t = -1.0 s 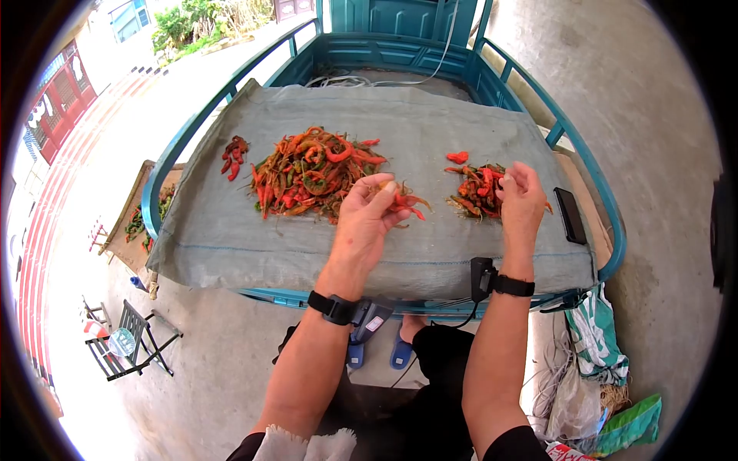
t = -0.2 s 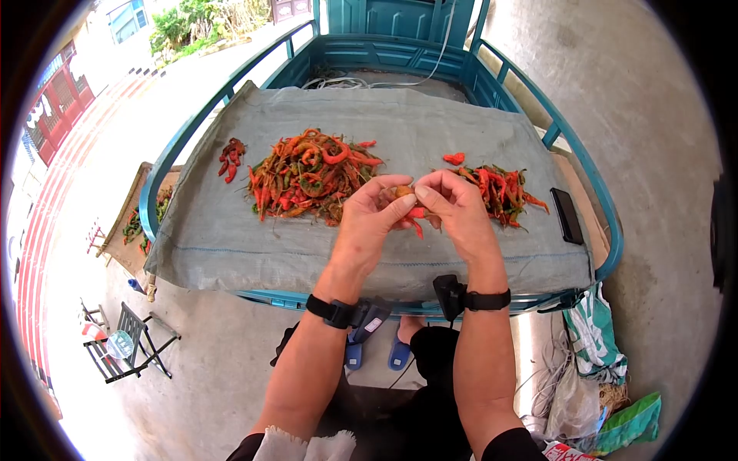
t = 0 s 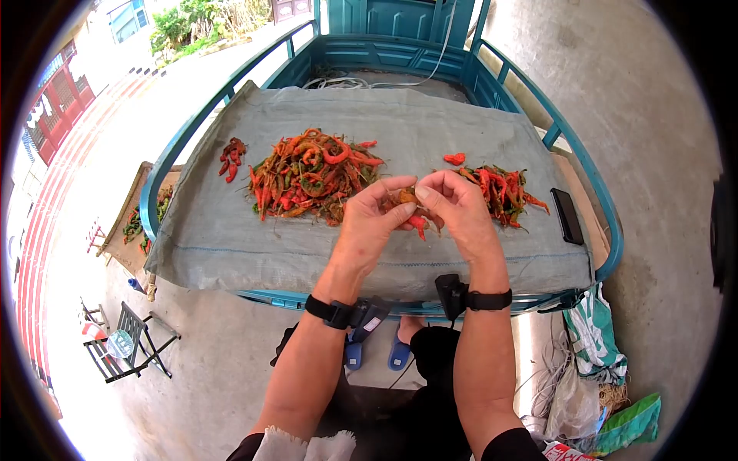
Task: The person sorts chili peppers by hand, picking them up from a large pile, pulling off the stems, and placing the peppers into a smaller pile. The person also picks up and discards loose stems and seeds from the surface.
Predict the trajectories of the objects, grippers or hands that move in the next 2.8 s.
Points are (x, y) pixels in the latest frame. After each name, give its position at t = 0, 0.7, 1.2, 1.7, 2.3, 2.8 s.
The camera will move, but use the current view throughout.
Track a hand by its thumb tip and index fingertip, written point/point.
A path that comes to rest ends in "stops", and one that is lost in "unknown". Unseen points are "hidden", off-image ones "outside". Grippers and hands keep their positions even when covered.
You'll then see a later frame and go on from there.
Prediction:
small bunch of red chili peppers: (414, 221) (417, 226) (407, 215) (408, 212) (406, 216) (410, 204)
orange-brown chili pepper: (408, 197) (411, 199) (498, 172) hidden hidden hidden
thin dried chili pepper: hidden hidden hidden (424, 218) (445, 208) (503, 175)
left hand: (414, 205)/(411, 179) (412, 209)/(412, 188) (394, 201)/(398, 184) (398, 194)/(400, 178) (398, 203)/(398, 182) (401, 202)/(395, 180)
right hand: (421, 189)/(422, 194) (416, 200)/(422, 202) (501, 174)/(504, 178) (428, 196)/(426, 207) (439, 193)/(442, 201) (502, 175)/(507, 174)

